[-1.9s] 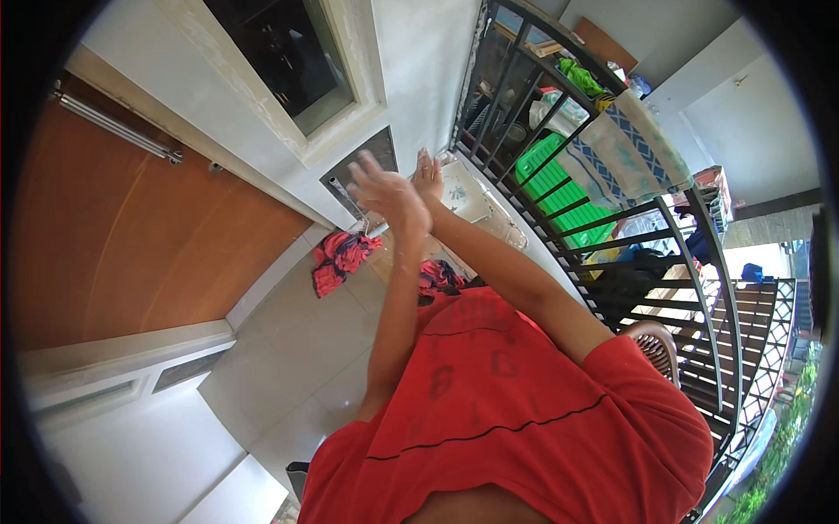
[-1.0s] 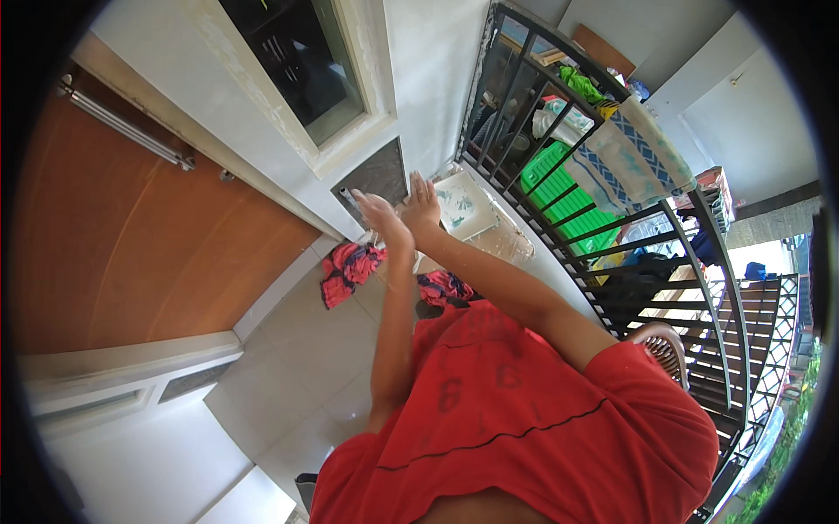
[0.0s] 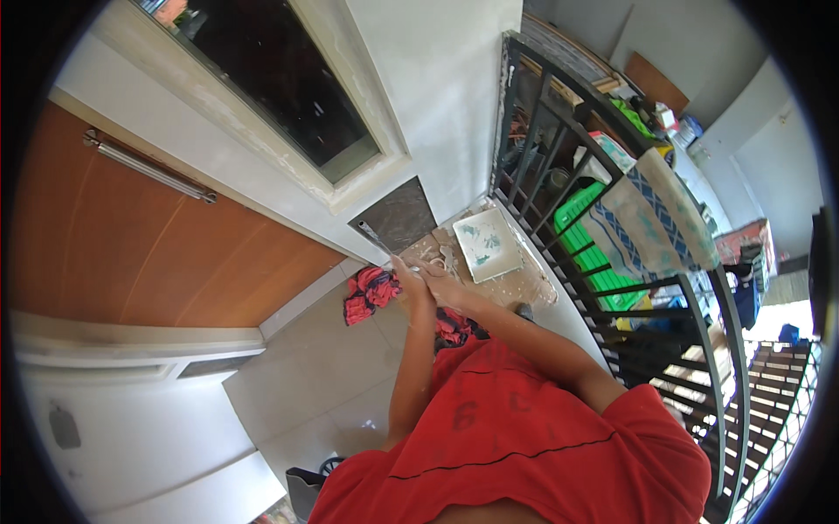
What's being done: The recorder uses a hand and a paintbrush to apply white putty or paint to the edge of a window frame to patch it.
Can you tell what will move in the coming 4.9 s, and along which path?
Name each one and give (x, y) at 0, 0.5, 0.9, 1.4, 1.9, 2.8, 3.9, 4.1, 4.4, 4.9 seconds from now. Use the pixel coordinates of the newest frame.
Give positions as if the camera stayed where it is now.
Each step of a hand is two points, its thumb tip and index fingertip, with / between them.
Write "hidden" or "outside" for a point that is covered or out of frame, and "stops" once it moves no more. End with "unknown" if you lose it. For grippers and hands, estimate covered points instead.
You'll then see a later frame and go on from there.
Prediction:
left hand: (395, 255)/(403, 250) (447, 256)/(435, 245) (438, 262)/(420, 252) (403, 279)/(404, 262) (365, 293)/(379, 274) (330, 285)/(338, 275) (269, 224)/(260, 230) stops
right hand: (414, 272)/(410, 265) (465, 241)/(441, 246) (470, 237)/(441, 247) (423, 272)/(411, 264) (384, 295)/(385, 282) (340, 282)/(340, 276) (347, 213)/(386, 219) (341, 212)/(347, 214) (347, 207)/(348, 207) (365, 185)/(365, 182)

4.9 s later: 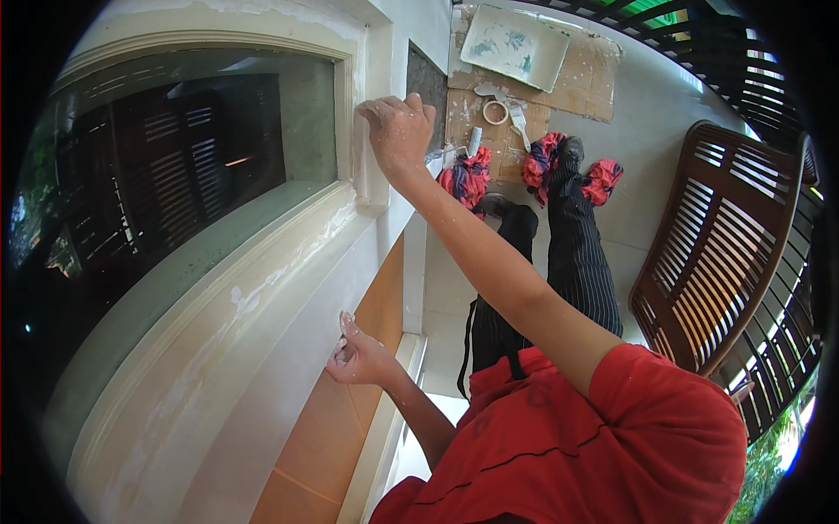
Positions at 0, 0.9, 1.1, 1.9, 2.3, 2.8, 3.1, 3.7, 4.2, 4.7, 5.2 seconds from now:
left hand: (340, 317)/(342, 336) (340, 313)/(347, 335) (339, 315)/(346, 337) (371, 312)/(358, 321) (365, 144)/(352, 144) (343, 129)/(334, 128) (342, 128)/(334, 129) (341, 125)/(334, 125) (344, 123)/(336, 130) (348, 120)/(341, 128) (349, 120)/(331, 123)
right hand: (372, 114)/(367, 111) (373, 116)/(364, 112) (370, 112)/(363, 107) (394, 129)/(387, 125) (573, 197)/(570, 195) (634, 209)/(633, 211) (628, 184)/(627, 187) (624, 185)/(622, 187) (621, 182)/(618, 185) (617, 175)/(614, 176) (619, 174)/(613, 175)

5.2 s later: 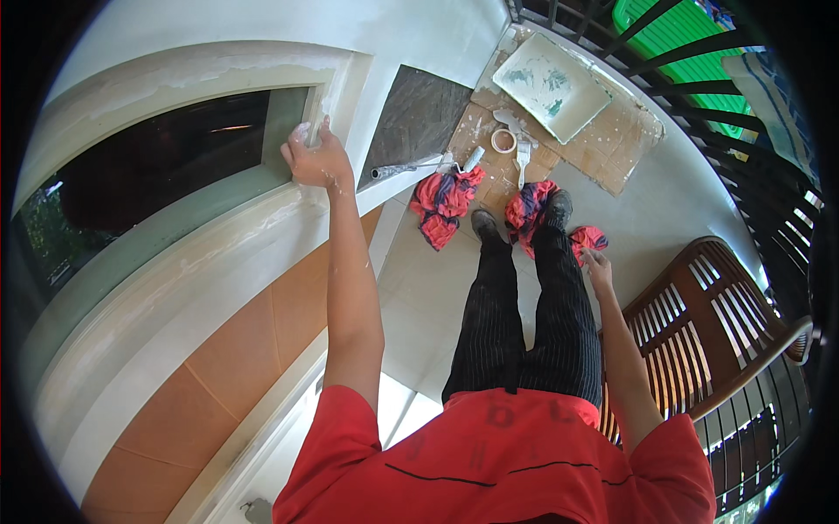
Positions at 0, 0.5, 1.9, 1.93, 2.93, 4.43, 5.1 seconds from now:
left hand: (324, 126)/(308, 125) (326, 119)/(311, 125) (325, 109)/(314, 123) (324, 110)/(313, 123) (324, 133)/(315, 125) (432, 318)/(419, 312) (431, 314)/(417, 307)
right hand: (586, 251)/(583, 249) (584, 249)/(581, 248) (580, 248)/(577, 247) (580, 247)/(577, 247) (547, 211)/(544, 205) (354, 134)/(352, 99) (460, 186)/(463, 162)

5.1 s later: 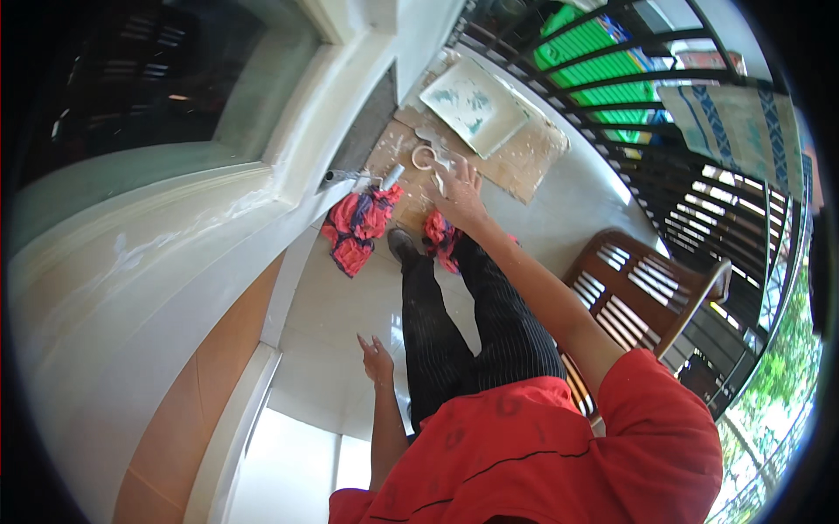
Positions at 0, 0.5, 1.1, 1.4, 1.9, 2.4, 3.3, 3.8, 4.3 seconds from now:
white paint-covered paintbrush: (440, 176) (440, 176) (440, 176) (436, 181) (451, 201) (502, 147) (494, 127) (497, 140) (493, 119)
left hand: (375, 339)/(356, 335) (383, 305)/(365, 298) (417, 249)/(399, 244) (415, 240)/(396, 237) (403, 255)/(381, 248) (409, 251)/(387, 250) (458, 233)/(438, 235) (450, 238)/(431, 240) (458, 238)/(437, 240)
right hand: (427, 189)/(430, 165) (486, 223)/(487, 225) (446, 182)/(451, 192) (437, 192)/(444, 197) (459, 206)/(455, 214) (507, 152)/(509, 159) (500, 138)/(499, 131) (500, 146)/(501, 142) (502, 135)/(496, 137)

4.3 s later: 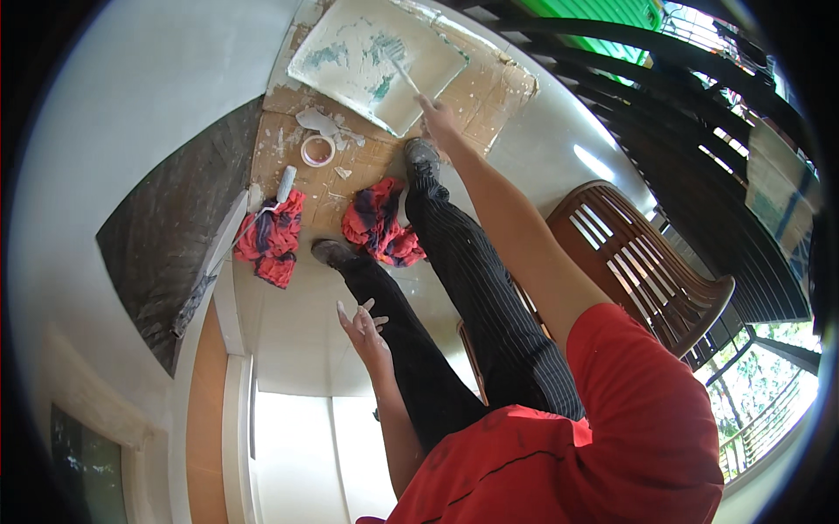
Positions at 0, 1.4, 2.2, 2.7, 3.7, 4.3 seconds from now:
white paint-covered paintbrush: (405, 75) (165, 484) (136, 458) (122, 447) (129, 462) (93, 427)
left hand: (360, 312)/(341, 303) (303, 382)/(286, 366) (305, 383)/(291, 367) (310, 381)/(297, 363) stops
right hand: (421, 99)/(415, 99) (239, 421)/(207, 397) (184, 407)/(159, 382) (172, 397)/(147, 369) (192, 415)/(160, 382) (140, 373)/(110, 345)

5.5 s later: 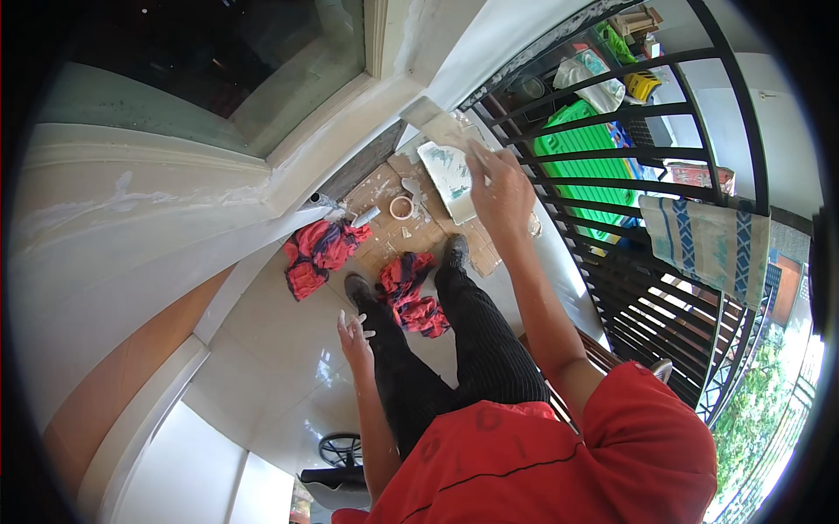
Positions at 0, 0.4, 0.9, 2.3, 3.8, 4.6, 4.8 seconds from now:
white paint-covered paintbrush: (444, 131) (422, 120) (436, 121) (424, 106) (445, 183) (401, 173) (375, 151)
right hand: (474, 159)/(475, 143) (460, 148)/(452, 156) (468, 154)/(470, 140) (456, 140)/(456, 127) (469, 217)/(470, 201) (435, 210)/(437, 193) (414, 191)/(413, 174)

